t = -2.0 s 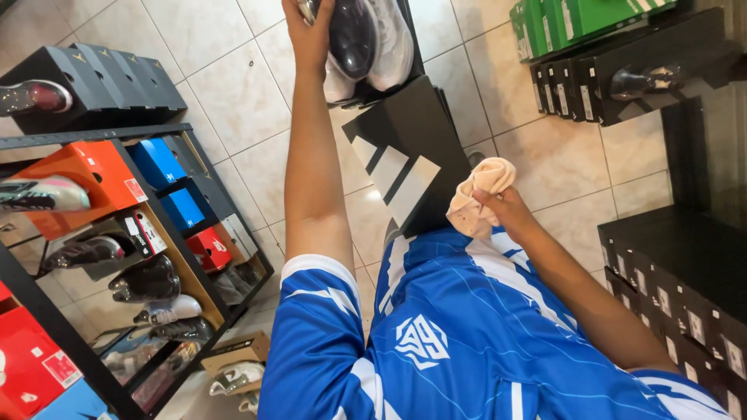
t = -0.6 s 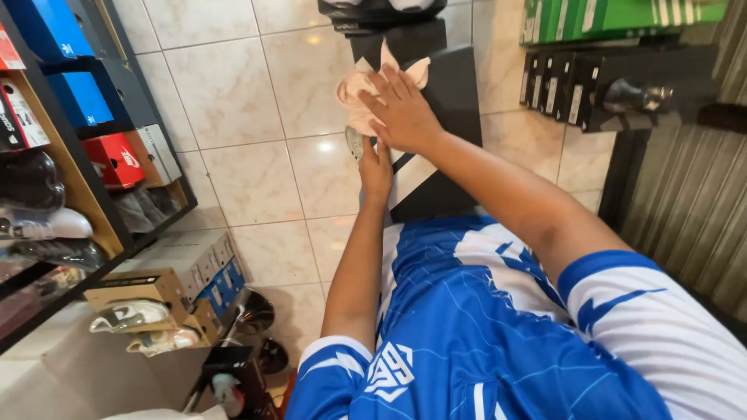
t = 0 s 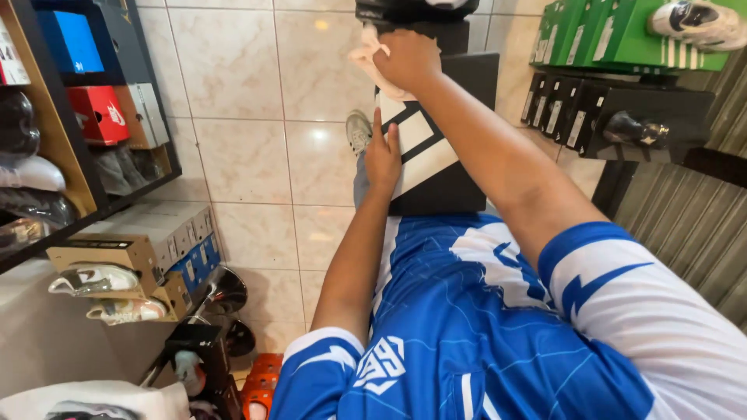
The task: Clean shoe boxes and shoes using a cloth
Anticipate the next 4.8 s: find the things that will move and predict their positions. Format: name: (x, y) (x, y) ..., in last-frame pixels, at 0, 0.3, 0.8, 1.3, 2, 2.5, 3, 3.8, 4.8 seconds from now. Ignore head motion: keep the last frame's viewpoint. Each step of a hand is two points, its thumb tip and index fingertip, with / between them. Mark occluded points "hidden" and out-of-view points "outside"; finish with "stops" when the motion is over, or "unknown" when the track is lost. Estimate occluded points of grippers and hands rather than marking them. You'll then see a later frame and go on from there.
peach cleaning cloth: (373, 58) (426, 154) (426, 194) (495, 63) (426, 187) (389, 153) (385, 132) (388, 191) (557, 81)
dark grey Adidas shoe box: (437, 134) (435, 137) (430, 135) (427, 132) (428, 139) (420, 131) (432, 123) (428, 126) (474, 128)
left hand: (389, 130)/(376, 114) (381, 131)/(378, 115) (374, 129)/(369, 114) (375, 123)/(369, 109) (407, 204)/(397, 149) (380, 143)/(368, 126) (378, 132)/(368, 121) (392, 179)/(381, 173) (554, 106)/(555, 65)
right hand: (375, 63)/(379, 54) (428, 170)/(409, 152) (434, 206)/(417, 194) (505, 66)/(489, 64) (438, 190)/(440, 177) (433, 172)/(488, 115) (437, 170)/(494, 118) (439, 164)/(497, 117) (542, 194)/(542, 165)

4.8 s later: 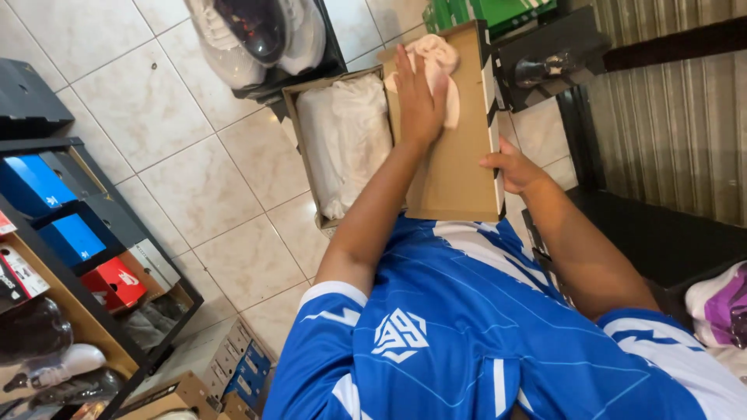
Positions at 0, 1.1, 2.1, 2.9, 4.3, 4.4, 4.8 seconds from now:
peach cleaning cloth: (434, 70) (410, 75) (346, 211) (280, 294) (366, 159) (366, 160) (324, 120)
dark grey Adidas shoe box: (391, 140) (378, 136) (366, 141) (273, 233) (288, 179) stops
black Adidas shoe box: (311, 95) (311, 95) (311, 95) (311, 95) (346, 143) (347, 142) (356, 156)
left hand: (443, 89)/(424, 60) (428, 104)/(411, 76) (340, 181)/(339, 176) (264, 278)/(266, 271) (327, 163)/(304, 154) (330, 163)/(307, 153) (340, 181)/(320, 170)
right hand: (483, 162)/(473, 137) (472, 167)/(458, 136) (401, 161)/(424, 147) (328, 246)/(327, 221) (352, 184)/(361, 174) (352, 185)/(360, 175) (318, 140)/(307, 121)

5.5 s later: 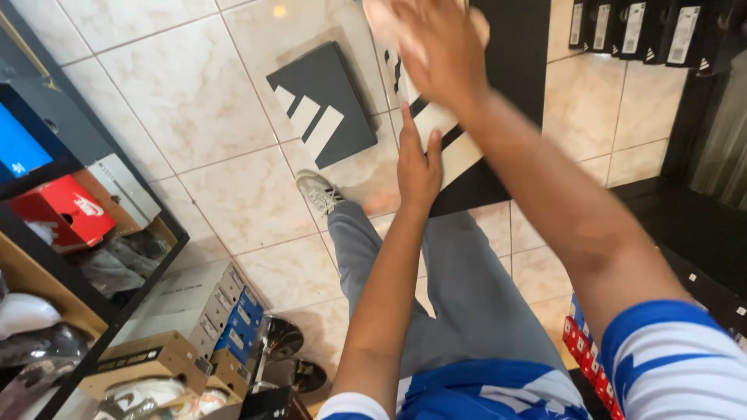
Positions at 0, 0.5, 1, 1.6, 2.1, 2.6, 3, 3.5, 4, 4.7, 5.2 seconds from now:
peach cleaning cloth: (414, 23) (423, 71) (436, 86) (513, 148) (547, 80) (532, 40) (549, 207) (396, 136) (419, 159) (431, 219) (572, 182)
black Adidas shoe box: (473, 99) (477, 85) (481, 87) (478, 92) (488, 98) (487, 100) (480, 96) (477, 84) (477, 90) (464, 90) (474, 82)
left hand: (431, 134)/(403, 107) (408, 131)/(394, 107) (409, 133)/(396, 114) (412, 138)/(395, 113) (415, 127)/(391, 103) (419, 124)/(395, 98) (419, 123)/(390, 97) (384, 136)/(377, 118) (414, 147)/(392, 125) (421, 210)/(412, 189) (469, 171)/(443, 131)
right hand: (407, 52)/(409, 32) (417, 109)/(406, 71) (428, 127)/(413, 89) (481, 176)/(476, 148) (543, 90)/(552, 55) (544, 11)/(527, 13) (552, 213)/(567, 201) (484, 157)/(529, 99) (479, 157)/(517, 96) (478, 145)/(518, 78) (567, 185)/(590, 188)

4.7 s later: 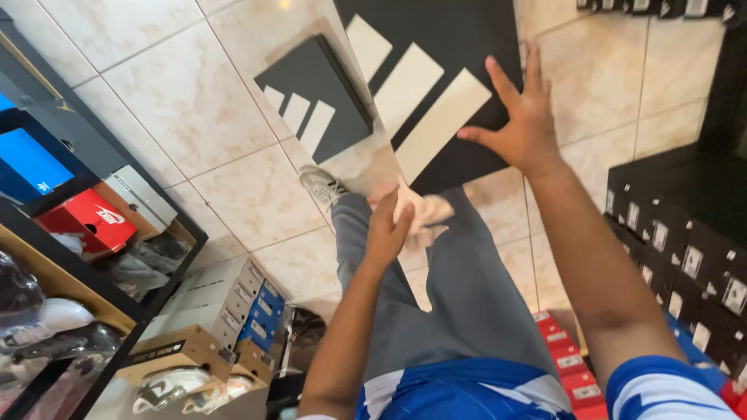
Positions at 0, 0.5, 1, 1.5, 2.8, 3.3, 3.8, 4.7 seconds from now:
peach cleaning cloth: (418, 212) (565, 164) (526, 153) (431, 193) (578, 106) (600, 117) (632, 20) (377, 160)
black Adidas shoe box: (430, 79) (439, 70) (435, 77) (446, 62) (506, 55) (510, 68) (511, 65) (440, 66)
left hand: (406, 204)/(397, 183) (444, 164)/(412, 125) (420, 123)/(371, 99) (446, 229)/(434, 171) (565, 152)/(578, 110) (577, 160)/(596, 133) (637, 75)/(642, 38) (391, 109)/(372, 81)
right hand: (456, 134)/(491, 59) (558, 169)/(586, 169) (512, 164)/(508, 152) (442, 207)/(444, 182) (619, 107)/(583, 91) (623, 134)/(590, 118) (635, 111)/(596, 94) (460, 111)/(526, 67)

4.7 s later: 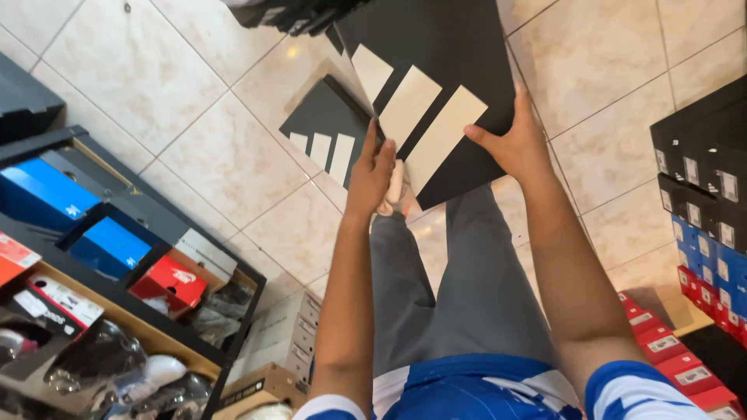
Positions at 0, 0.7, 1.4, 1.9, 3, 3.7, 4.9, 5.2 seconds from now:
peach cleaning cloth: (393, 189) (454, 235) (664, 125) (668, 110) (635, 93) (658, 98) (465, 85) (426, 9)
black Adidas shoe box: (430, 96) (541, 121) (726, 150) (713, 102) (673, 98) (678, 22) stops
black Adidas shoe box with blue edge: hidden hidden (683, 89) hidden hidden hidden (448, 58) (450, 67)
left hand: (395, 143)/(374, 122) (470, 200)/(446, 230) (670, 114)/(670, 94) (706, 72)/(676, 43) (648, 79)/(670, 54) (678, 71)/(662, 60) (436, 116)/(401, 106) (444, 126)/(410, 122)
right hand: (460, 128)/(512, 73) (595, 173)/(591, 114) (698, 200)/(690, 189) (651, 125)/(651, 132) (640, 115)/(623, 116) (629, 132)/(614, 140) (458, 112)/(438, 90) (420, 55)/(395, 9)

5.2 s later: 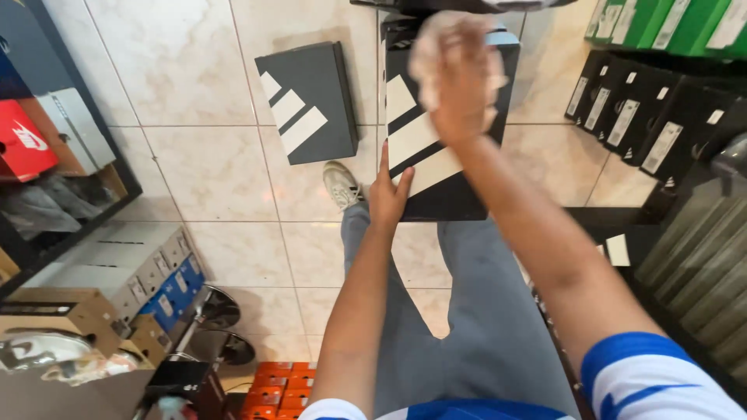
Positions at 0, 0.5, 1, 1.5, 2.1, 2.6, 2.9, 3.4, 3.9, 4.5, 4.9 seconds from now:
peach cleaning cloth: (455, 64) (440, 41) (425, 96) (418, 133) (552, 72) (499, 211) (399, 152) (395, 96) (420, 215) (572, 149) (612, 75)
black Adidas shoe box with blue edge: (444, 128) (439, 131) (456, 127) (457, 126) (462, 126) (457, 115) (457, 115) (461, 123) (462, 136) (517, 124) (507, 114)
left hand: (408, 169)/(382, 143) (404, 168)/(381, 144) (400, 166)/(389, 143) (396, 162)/(390, 137) (408, 159)/(395, 138) (428, 188)/(402, 148) (405, 160)/(399, 155) (393, 101)/(395, 95) (422, 224)/(426, 226) (579, 194)/(576, 161) (622, 130)/(639, 88)
right hand: (426, 95)/(433, 44) (421, 34)/(424, 36) (439, 116)/(426, 85) (428, 165)/(416, 132) (542, 71)/(526, 67) (495, 215)/(485, 206) (455, 195)/(473, 161) (445, 183)/(489, 121) (523, 159)/(520, 119) (628, 177)/(607, 148) (623, 162)/(605, 136)

